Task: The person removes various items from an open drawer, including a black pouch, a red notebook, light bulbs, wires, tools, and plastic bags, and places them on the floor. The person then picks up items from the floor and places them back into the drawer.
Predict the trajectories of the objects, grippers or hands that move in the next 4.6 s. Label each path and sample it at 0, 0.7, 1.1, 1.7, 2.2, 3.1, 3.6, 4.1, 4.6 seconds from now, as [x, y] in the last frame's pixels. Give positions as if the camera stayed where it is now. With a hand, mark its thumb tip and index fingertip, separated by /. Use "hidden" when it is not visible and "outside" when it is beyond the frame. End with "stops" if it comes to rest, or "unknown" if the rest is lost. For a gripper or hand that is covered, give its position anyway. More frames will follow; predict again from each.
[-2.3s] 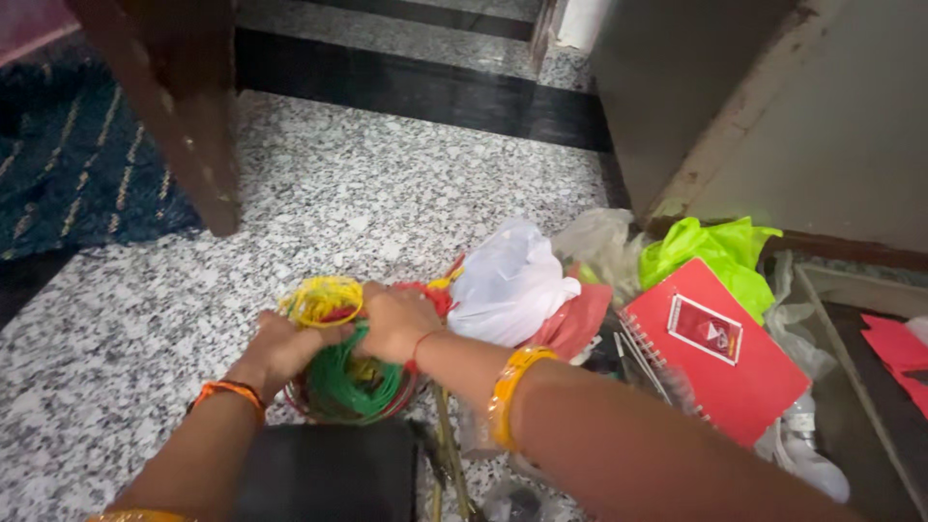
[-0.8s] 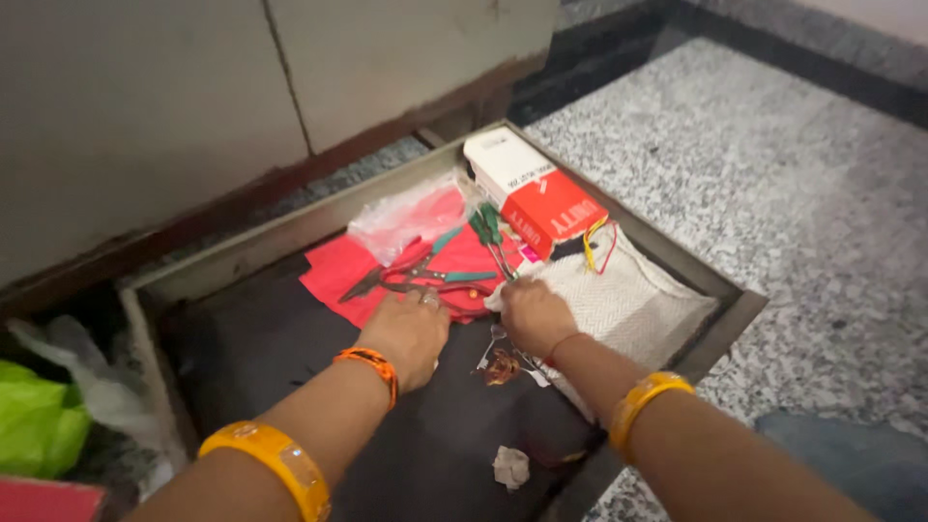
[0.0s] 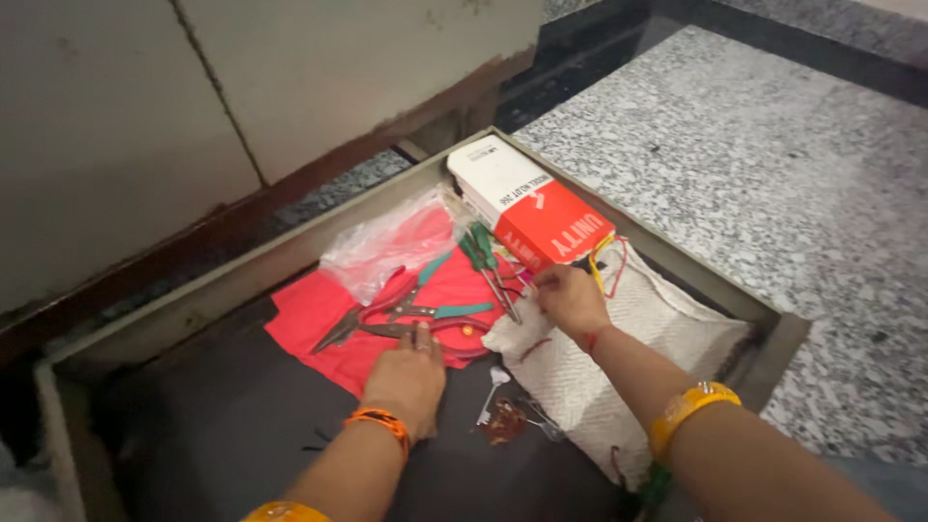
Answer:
short green and yellow wire scraps: hidden hidden hidden hidden hidden [567, 288] [600, 381] [612, 369] [608, 342]
red, black and yellow wire piece: outside outside outside outside outside outside outside [621, 505] [632, 479]
left hand: [420, 418]/[430, 336] [466, 411]/[475, 318] [470, 384]/[475, 358] [469, 382]/[472, 363] [469, 381]/[473, 360] [490, 377]/[488, 330] [550, 371]/[549, 368] [612, 448]/[626, 430] [569, 416]/[575, 416]
right hand: [539, 293]/[535, 287] [519, 287]/[520, 288] [509, 281]/[513, 276] [534, 286]/[535, 281] [529, 312]/[537, 306] [562, 299]/[563, 309] [609, 393]/[610, 397] [625, 382]/[624, 388] [620, 353]/[614, 357]

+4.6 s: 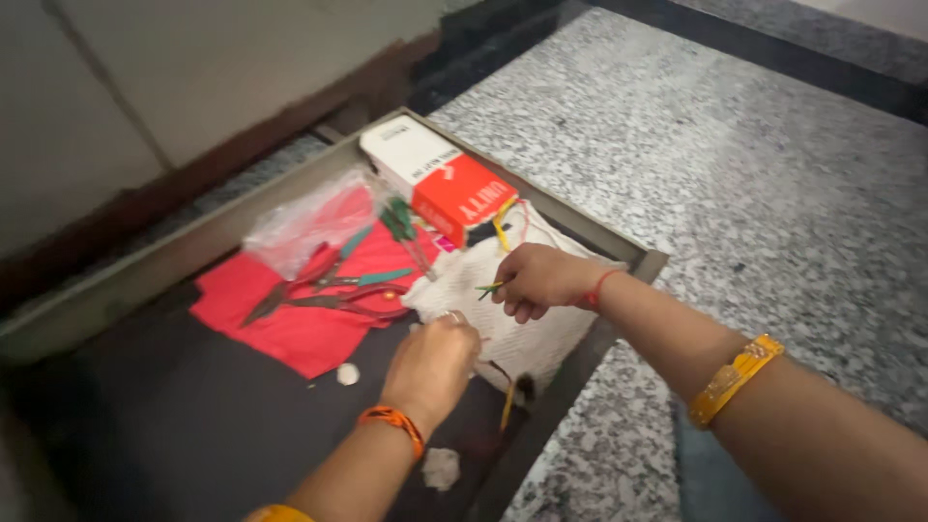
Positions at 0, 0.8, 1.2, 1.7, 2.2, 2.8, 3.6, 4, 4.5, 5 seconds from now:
short green and yellow wire scraps: [492, 289] outside hidden hidden hidden hidden hidden hidden hidden hidden
right hand: [501, 297]/[499, 302] outside unknown

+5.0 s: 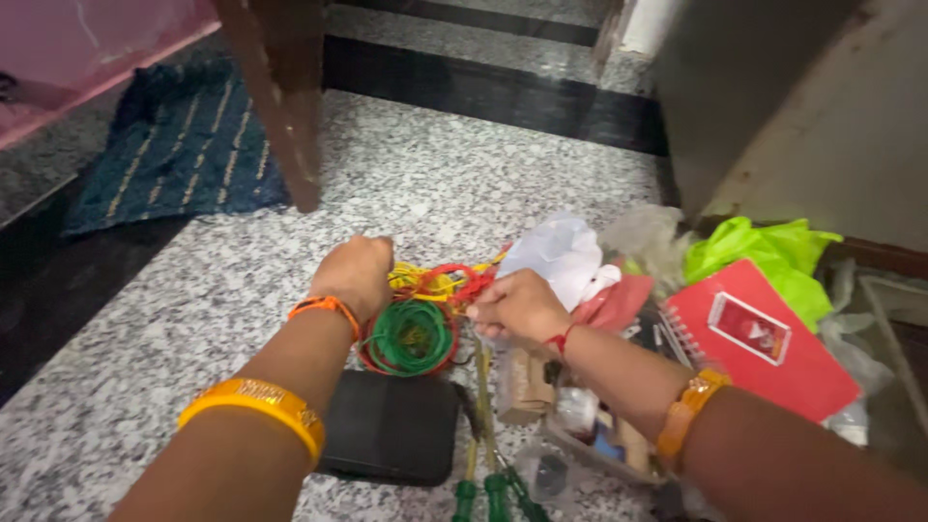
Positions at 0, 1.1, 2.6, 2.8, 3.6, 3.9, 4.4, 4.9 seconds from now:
left hand: [374, 280]/[379, 264] [738, 297]/[747, 292] outside outside outside outside unknown
right hand: [471, 311]/[476, 318] [741, 289]/[736, 282] outside outside outside unknown

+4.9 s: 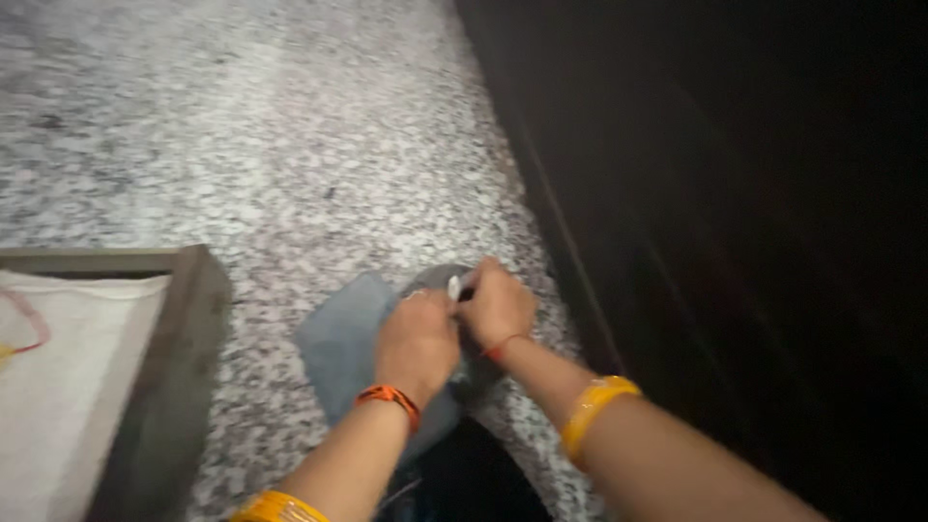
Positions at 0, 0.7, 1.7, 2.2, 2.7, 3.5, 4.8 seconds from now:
knotted grey plastic bag: [457, 319] [404, 363] hidden hidden hidden hidden hidden
left hand: [448, 313]/[447, 308] outside outside outside unknown
right hand: [452, 305]/[477, 284] outside outside outside unknown

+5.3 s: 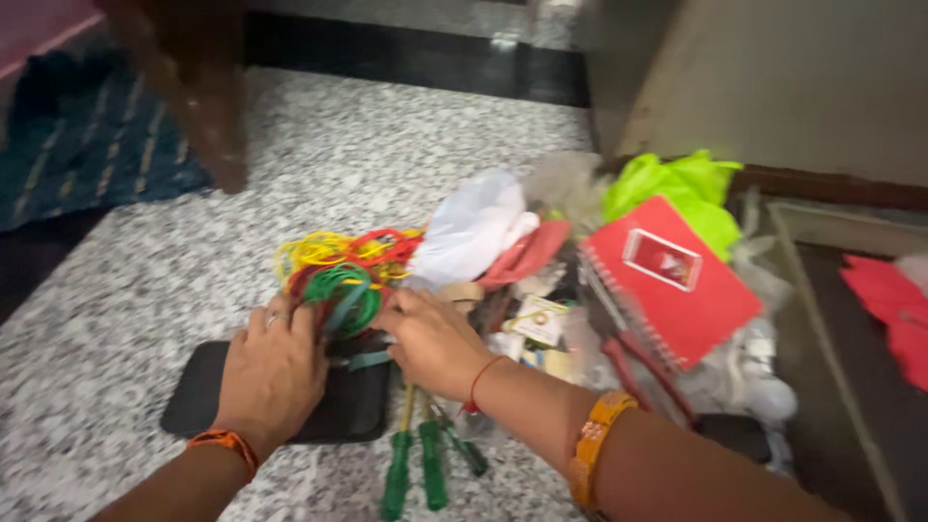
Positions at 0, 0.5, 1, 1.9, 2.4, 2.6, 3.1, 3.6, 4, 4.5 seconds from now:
red-handled cutters: hidden hidden outside [901, 366] [914, 263] [801, 217] [430, 273] [361, 345] [367, 371] hidden
left hand: [322, 350]/[306, 312] [902, 329]/[925, 284] outside outside/[918, 367] outside [835, 211]/[821, 223] [443, 306]/[439, 289] [364, 365]/[364, 354] [360, 370]/[342, 320] [555, 293]/[569, 253]
right hand: [395, 353]/[376, 326] outside outside outside outside [851, 281]/[844, 223] [468, 323]/[470, 320] [390, 367]/[390, 365] [387, 379]/[386, 370] [589, 288]/[579, 256]

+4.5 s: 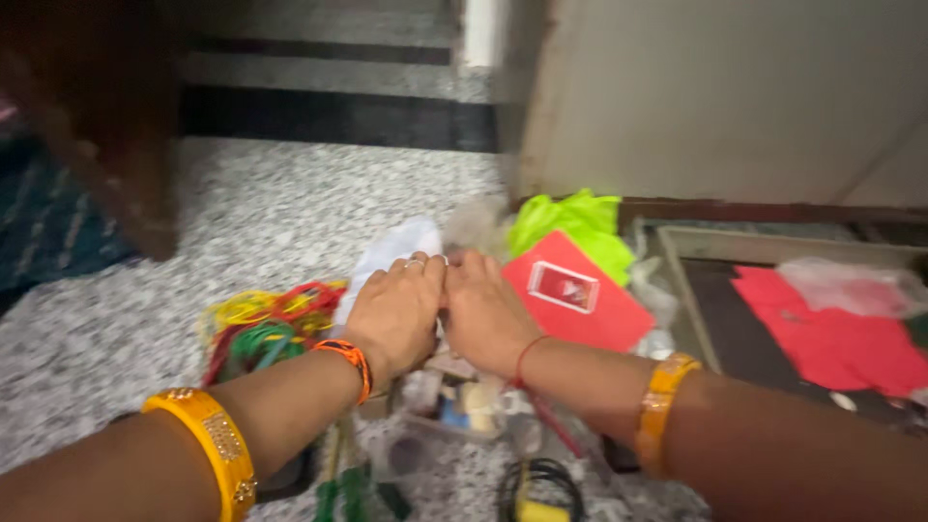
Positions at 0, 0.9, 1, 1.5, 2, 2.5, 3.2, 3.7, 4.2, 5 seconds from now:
crumpled white paper scrap: [848, 477] [848, 477] [848, 477] [848, 477] [848, 477] [848, 477] [869, 489] [791, 327] [413, 359] [303, 422]
small flat metal piece: [789, 315] hidden hidden hidden [816, 336] [865, 378] [885, 412] hidden hidden [265, 453]
left hand: [423, 316]/[432, 277] [887, 372]/[910, 352] [878, 358]/[889, 346] [789, 329]/[786, 328] [791, 343]/[794, 337] [829, 378]/[828, 379] [850, 418]/[850, 419] [723, 293]/[725, 293] [362, 353]/[369, 353] [284, 398]/[280, 383]
right hand: [455, 308]/[447, 280] [916, 400]/[927, 374] [915, 412]/outside [819, 349]/[806, 338] [841, 364]/[832, 352] [847, 416]/[849, 410] [876, 492]/[874, 481] [794, 325]/[794, 322] [412, 355]/[421, 348] [338, 400]/[321, 388]

